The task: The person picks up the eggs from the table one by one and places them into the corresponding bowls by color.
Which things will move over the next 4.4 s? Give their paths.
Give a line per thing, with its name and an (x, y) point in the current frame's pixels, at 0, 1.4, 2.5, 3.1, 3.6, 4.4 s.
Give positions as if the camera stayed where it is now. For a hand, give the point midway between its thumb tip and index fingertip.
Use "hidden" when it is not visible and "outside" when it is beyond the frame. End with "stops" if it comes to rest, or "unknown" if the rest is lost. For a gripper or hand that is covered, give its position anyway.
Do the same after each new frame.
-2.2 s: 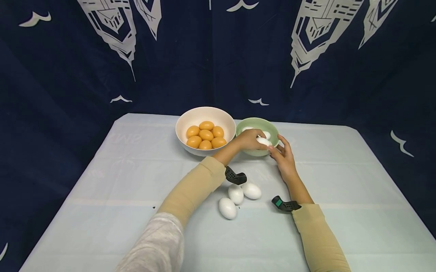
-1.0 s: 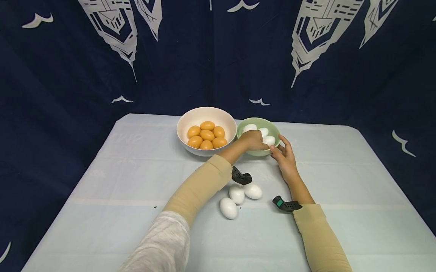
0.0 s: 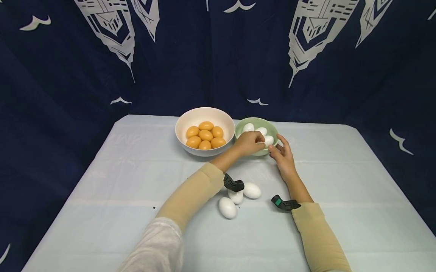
white egg: (228, 208) (228, 208) (228, 208) (228, 208) (228, 208) (224, 198)
left hand: (269, 143) (253, 163) (234, 177) (234, 189) (234, 198) (233, 199)

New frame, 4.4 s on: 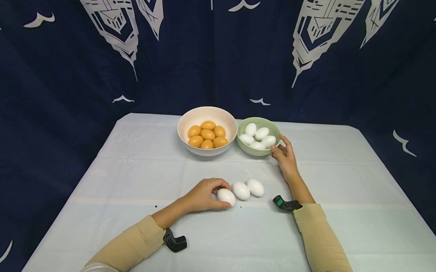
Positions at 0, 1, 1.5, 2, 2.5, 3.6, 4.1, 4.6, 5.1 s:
white egg: (226, 198) (229, 194) (232, 184) (241, 172) (249, 164) (258, 146) (260, 137) stops
left hand: (235, 199) (238, 196) (241, 185) (250, 173) (257, 165) (267, 145) (269, 136) stops

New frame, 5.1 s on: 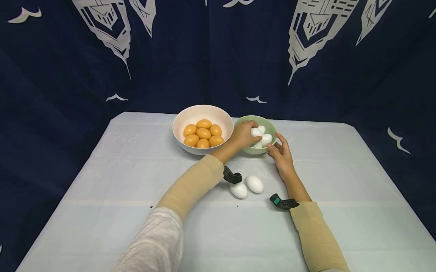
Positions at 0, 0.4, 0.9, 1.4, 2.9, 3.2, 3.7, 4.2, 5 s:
left hand: (264, 132) (264, 132) (263, 131) (262, 136) (245, 169) (243, 176) (244, 189) stops

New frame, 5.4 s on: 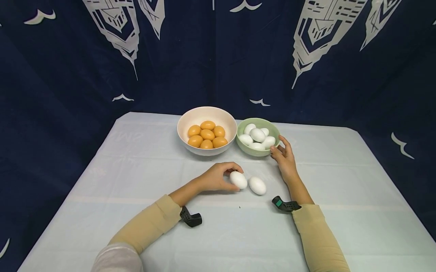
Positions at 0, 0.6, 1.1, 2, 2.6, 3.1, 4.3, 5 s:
white egg: (238, 180) (244, 168) (253, 157) (259, 140) (258, 140) (254, 141) stops
left hand: (246, 182) (251, 170) (259, 158) (266, 139) (265, 140) (265, 140) (263, 149) (264, 171)

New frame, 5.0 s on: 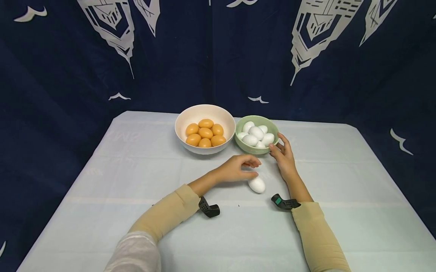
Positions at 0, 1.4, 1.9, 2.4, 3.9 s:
white egg: (256, 184) (255, 184) (255, 182) (259, 165) (266, 136)
left hand: (263, 170) (263, 186) (264, 185) (266, 168) (273, 136)

